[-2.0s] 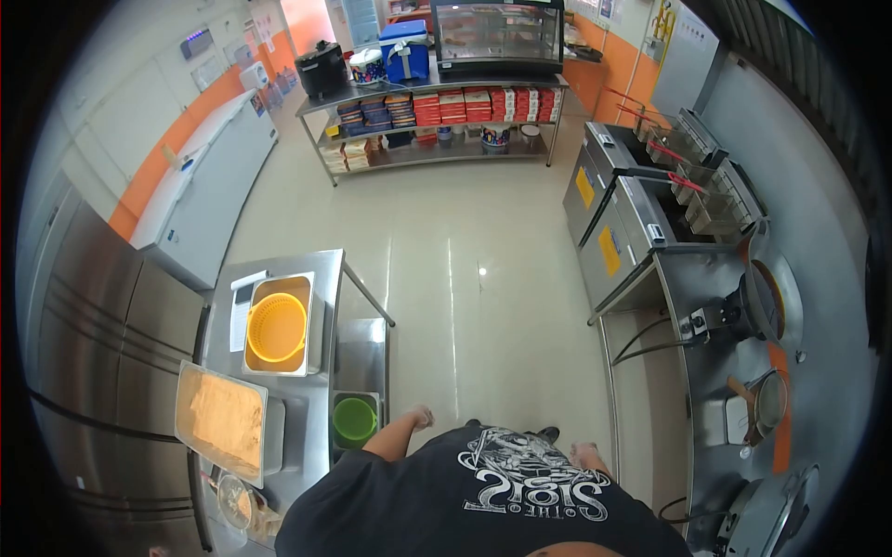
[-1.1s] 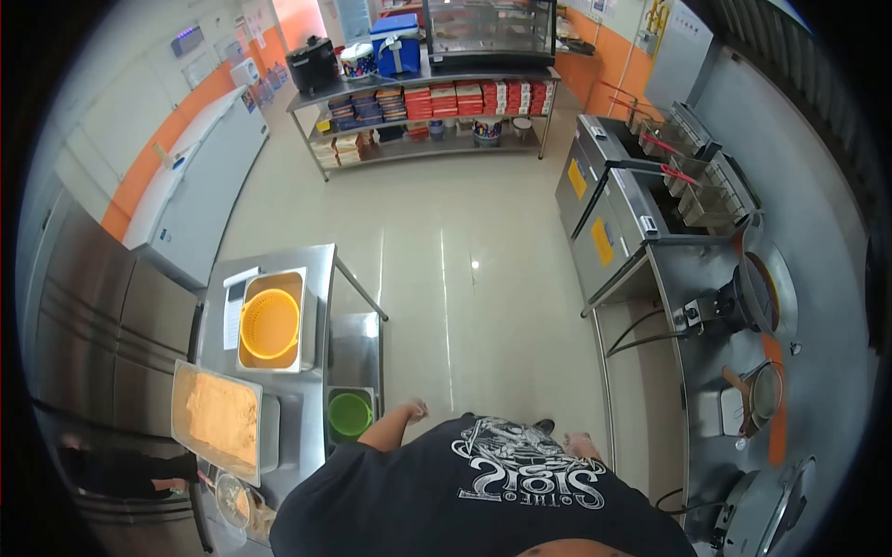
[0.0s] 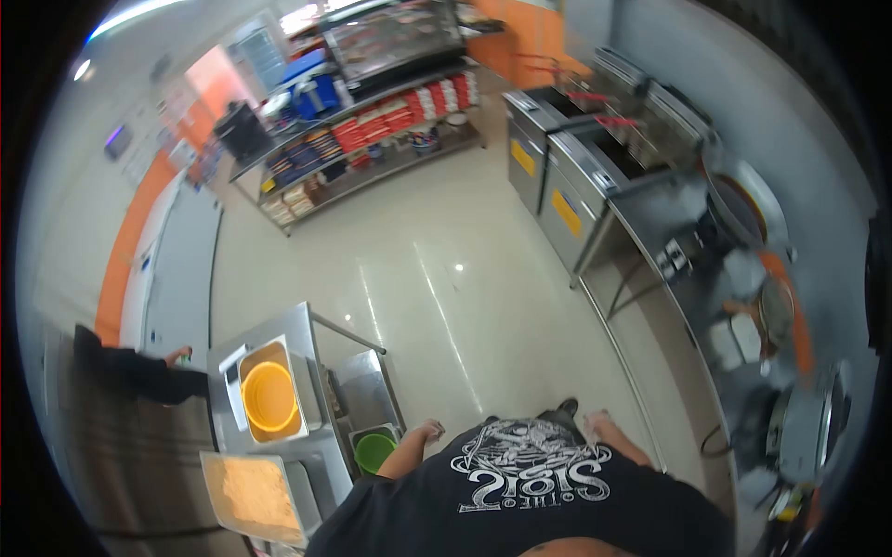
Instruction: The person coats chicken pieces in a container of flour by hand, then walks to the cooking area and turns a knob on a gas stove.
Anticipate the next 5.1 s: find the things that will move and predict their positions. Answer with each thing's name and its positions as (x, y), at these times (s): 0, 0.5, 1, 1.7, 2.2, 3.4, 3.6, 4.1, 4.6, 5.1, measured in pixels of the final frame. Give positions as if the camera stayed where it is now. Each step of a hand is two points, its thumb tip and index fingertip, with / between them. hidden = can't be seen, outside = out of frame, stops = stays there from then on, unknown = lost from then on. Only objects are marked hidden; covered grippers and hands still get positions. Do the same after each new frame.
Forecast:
left hand: (439, 435)/(440, 436) (456, 414)/(460, 416) (529, 387)/(530, 390) (588, 366)/(584, 369) (604, 364)/(601, 364) (595, 374)/(593, 376) stops
right hand: (583, 427)/(585, 423) (608, 437)/(612, 439) (639, 455)/(641, 450) (645, 481)/(645, 473) (655, 460)/(654, 458) stops

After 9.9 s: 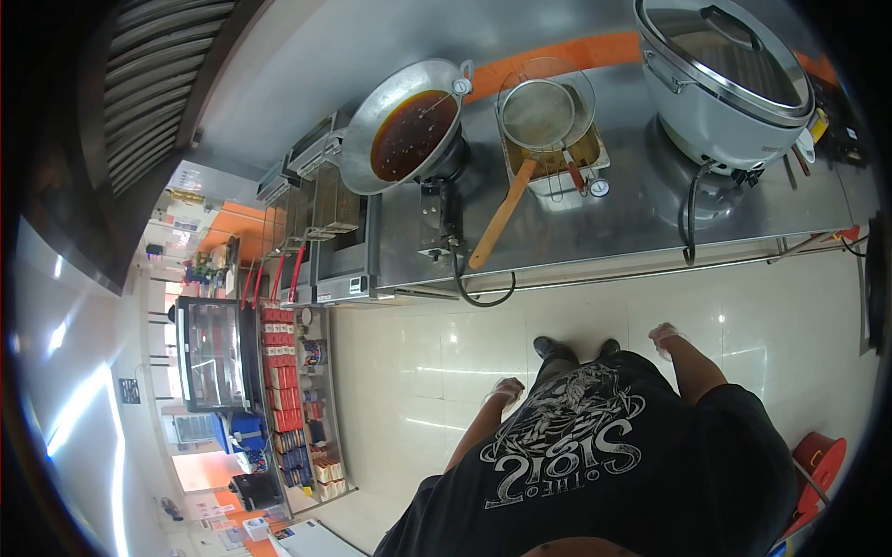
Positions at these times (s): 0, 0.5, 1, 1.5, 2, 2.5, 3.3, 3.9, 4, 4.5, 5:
left hand: (519, 392)/(522, 391) (518, 392)/(521, 391) (519, 391)/(523, 390) (519, 392)/(523, 390) (520, 390)/(522, 389) (517, 381)/(516, 379) (479, 354)/(478, 351) (446, 351)/(450, 351) (447, 352)/(451, 352) (473, 349)/(475, 348) (520, 324)/(523, 326)
right hand: (655, 341)/(657, 339) (654, 337)/(657, 338) (655, 340)/(657, 339) (654, 339)/(656, 339) (652, 337)/(655, 341) (658, 332)/(659, 336) (622, 316)/(624, 318) (603, 301)/(604, 306) (607, 302)/(608, 306) (613, 298)/(614, 298) (668, 299)/(668, 298)

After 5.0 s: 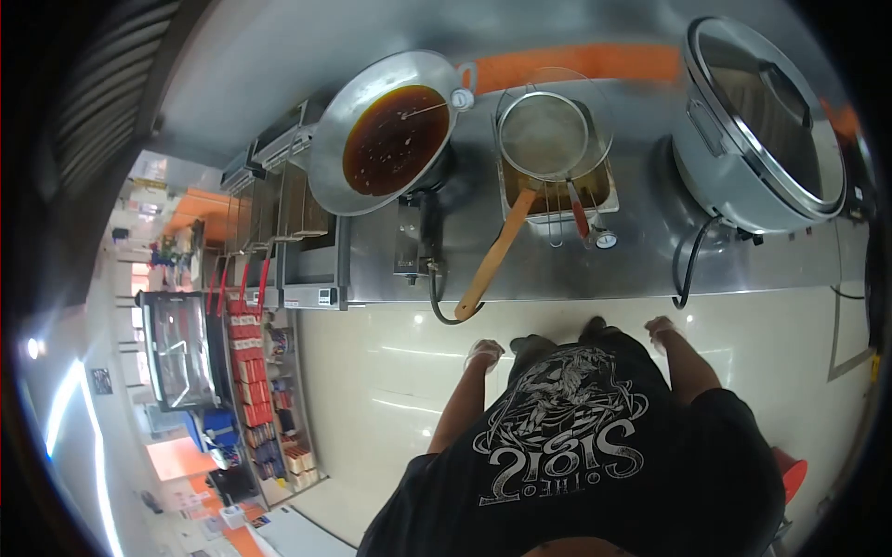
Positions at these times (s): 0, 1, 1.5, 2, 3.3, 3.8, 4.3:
left hand: (498, 352)/(501, 353) (506, 377)/(510, 380) stops
right hand: (649, 334)/(649, 332) (642, 321)/(642, 318) stops

